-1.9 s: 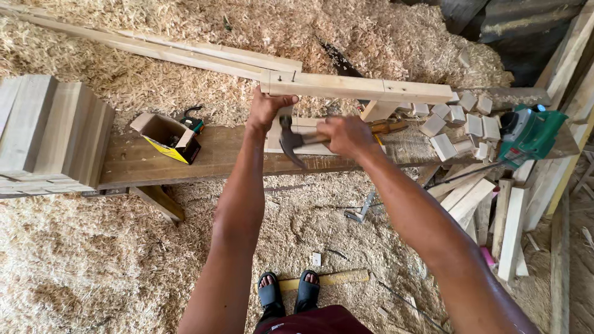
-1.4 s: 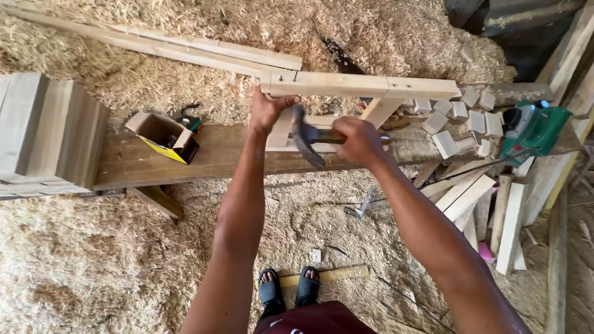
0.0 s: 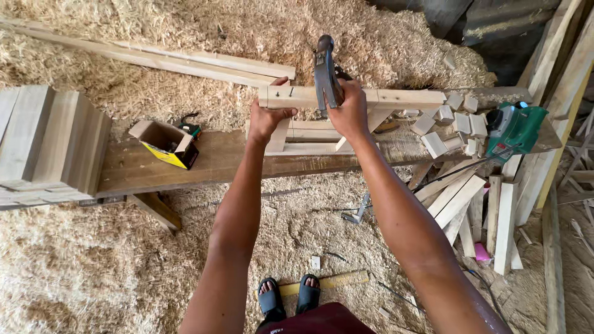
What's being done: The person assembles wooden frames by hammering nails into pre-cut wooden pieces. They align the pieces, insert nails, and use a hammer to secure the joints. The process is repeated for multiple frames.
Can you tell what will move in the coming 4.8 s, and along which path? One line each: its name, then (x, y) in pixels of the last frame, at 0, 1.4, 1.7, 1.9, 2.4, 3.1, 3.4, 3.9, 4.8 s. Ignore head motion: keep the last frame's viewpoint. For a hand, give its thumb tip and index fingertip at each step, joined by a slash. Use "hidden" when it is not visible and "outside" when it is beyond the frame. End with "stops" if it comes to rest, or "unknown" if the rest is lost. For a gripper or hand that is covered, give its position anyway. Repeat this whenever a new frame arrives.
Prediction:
claw hammer with wooden handle: (328, 82) (354, 54) (342, 68) (359, 51) (310, 94) (354, 30) (304, 70) (320, 61) (318, 78)
left hand: (297, 111)/(284, 81) (293, 103)/(285, 88) (296, 101)/(291, 93) (298, 108)/(293, 98) (298, 106)/(292, 95) (301, 105)/(293, 91) (284, 86)/(293, 85) (300, 99)/(293, 88) (301, 98)/(299, 86)
right hand: (325, 93)/(329, 94) (329, 97)/(339, 62) (333, 82)/(335, 62) (341, 56)/(346, 31) (306, 104)/(308, 67) (336, 37)/(344, 12) (309, 84)/(312, 52) (314, 69)/(323, 58) (312, 89)/(320, 80)

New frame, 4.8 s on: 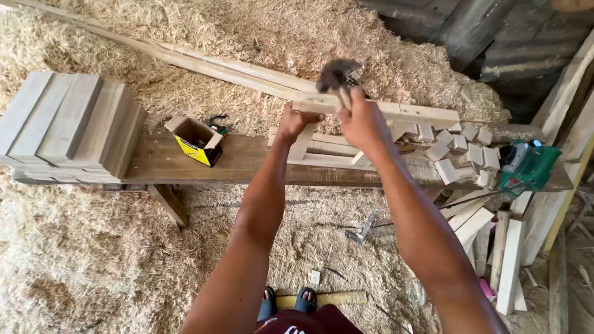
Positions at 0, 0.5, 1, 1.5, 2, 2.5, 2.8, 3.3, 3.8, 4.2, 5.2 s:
claw hammer with wooden handle: (345, 96) (339, 101) (340, 103) (395, 124) (403, 144) (381, 138) (377, 134) (366, 121) (323, 75) (296, 47) (274, 43)
assembled wooden frame: (342, 133) (341, 134) (340, 133) (347, 132) (345, 127) (342, 118) (338, 116) (325, 114) (278, 72) (252, 49) (233, 38)
left hand: (326, 112)/(325, 101) (320, 105)/(325, 98) (318, 103)/(322, 101) (326, 116)/(322, 107) (315, 117)/(307, 111) (309, 102)/(300, 103) (311, 98)/(291, 98) (296, 93)/(273, 95) (249, 52)/(223, 60) (225, 35)/(198, 41) (211, 25)/(182, 20)
right hand: (338, 105)/(346, 97) (336, 113)/(344, 101) (337, 118)/(345, 107) (383, 135)/(388, 130) (395, 119)/(418, 113) (371, 115)/(375, 120) (365, 115)/(366, 123) (352, 108)/(361, 104) (310, 69)/(319, 71) (286, 46)/(295, 49) (267, 42)/(277, 44)

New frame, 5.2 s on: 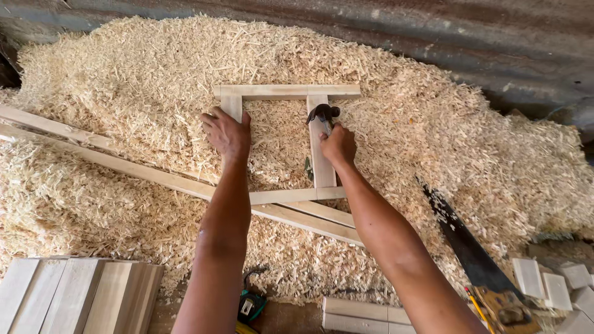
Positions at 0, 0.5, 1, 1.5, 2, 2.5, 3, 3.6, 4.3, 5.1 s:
claw hammer with wooden handle: (328, 130) (340, 161) (372, 216) (407, 299) (394, 325) outside outside outside outside (462, 329)
steel nail: hidden hidden hidden hidden hidden hidden (390, 317) (386, 318) (386, 323) (387, 329)
left hand: (247, 111)/(212, 107) (321, 153)/(310, 148) (360, 199)/(351, 192) (385, 262)/(386, 265) (375, 294)/(375, 290) (377, 326)/(383, 317) (374, 282)/(374, 281) (374, 286)/(376, 286) (373, 287)/(377, 288) (357, 286)/(370, 274)
right hand: (319, 130)/(331, 130) (328, 166)/(342, 164) (360, 219)/(371, 218) (389, 297)/(401, 299) (378, 316)/(387, 315) (377, 326)/(379, 328) (386, 330)/(391, 329) (386, 329)/(392, 318) (391, 328)/(396, 312) outside/(433, 330)

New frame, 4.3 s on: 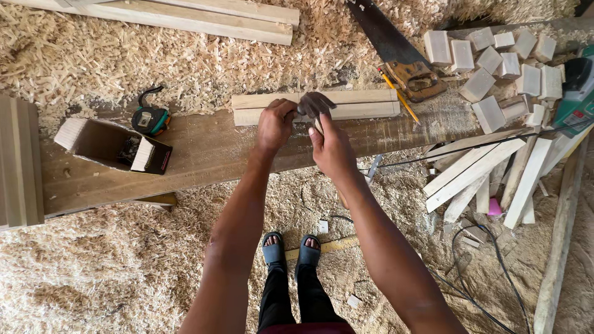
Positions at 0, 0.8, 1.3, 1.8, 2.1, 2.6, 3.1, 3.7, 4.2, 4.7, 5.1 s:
claw hammer with wooden handle: (322, 130) (368, 91) (355, 98) (349, 163) (373, 158) (393, 141) (395, 131) (395, 123) (394, 122) (402, 123) (431, 108)
left hand: (297, 106)/(301, 105) (282, 109)/(291, 92) (283, 96)/(293, 95) (279, 77)/(286, 66) (336, 89)/(345, 81) (376, 98)/(378, 91) (375, 102)/(378, 97) (375, 101)/(380, 98) (373, 104)/(379, 100) (372, 101)/(381, 98) (358, 110)/(379, 83)
right hand: (310, 123)/(314, 109) (339, 113)/(345, 105) (322, 108)/(327, 98) (336, 152)/(340, 141) (361, 149)/(362, 143) (382, 135)/(386, 128) (387, 130)/(396, 113) (387, 127)/(403, 105) (387, 125)/(402, 99) (392, 123)/(406, 101) (412, 123)/(422, 105)

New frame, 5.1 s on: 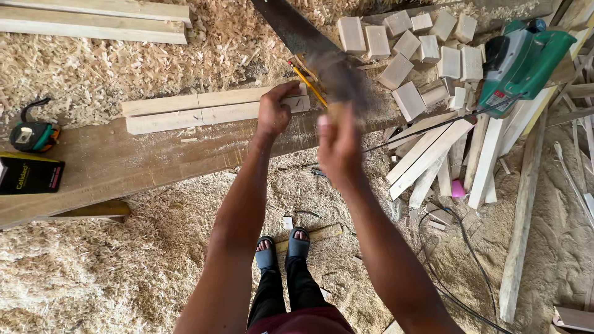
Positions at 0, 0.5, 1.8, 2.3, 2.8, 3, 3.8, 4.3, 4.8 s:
claw hammer with wooden handle: (339, 100) (315, 117) (164, 142) (47, 138) (44, 134) (51, 139) (51, 146) (14, 133) (2, 140)
yellow and black cardboard nail box: (28, 174) (28, 174) (28, 174) (28, 174) (28, 174) (28, 174) outside outside outside
left hand: (283, 106)/(300, 77) (284, 99)/(301, 72) (92, 121)/(98, 113) (39, 132)/(42, 128) (84, 141)/(85, 135) (85, 144)/(87, 136) (63, 138)/(69, 133) (46, 144)/(44, 138) (3, 118)/(0, 111)
right hand: (321, 117)/(331, 98) (315, 119)/(323, 99) (141, 142)/(145, 110) (13, 140)/(26, 117) (10, 134)/(20, 108) (18, 139)/(33, 115) (16, 142)/(25, 122) outside outside

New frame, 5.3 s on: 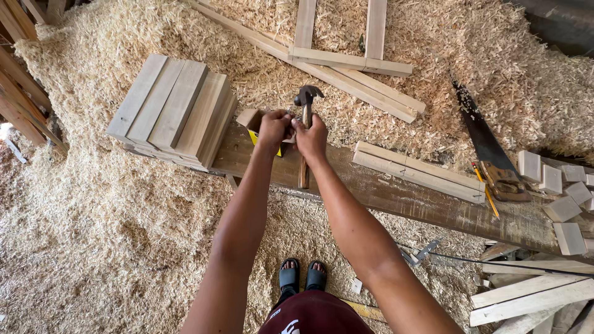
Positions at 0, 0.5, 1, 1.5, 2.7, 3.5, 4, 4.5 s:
claw hammer with wooden handle: (306, 125) (321, 124) (282, 121) (220, 111) (233, 113) (335, 105) (431, 167) (420, 175)
short flat wooden plank: (179, 104) (179, 104) (179, 104) (179, 104) (195, 112) (308, 101) (421, 160) (413, 166)
left hand: (294, 107)/(299, 109) (315, 96)/(316, 127) (257, 90)/(266, 106) (187, 87)/(180, 87) (234, 99)/(206, 81) (327, 59)/(336, 67) (434, 139)/(431, 132) (413, 156)/(412, 146)
right hand: (289, 113)/(298, 120) (307, 114)/(313, 118) (262, 114)/(268, 112) (199, 103)/(205, 100) (217, 102)/(222, 95) (311, 91)/(329, 87) (411, 151)/(427, 142) (400, 162)/(413, 154)

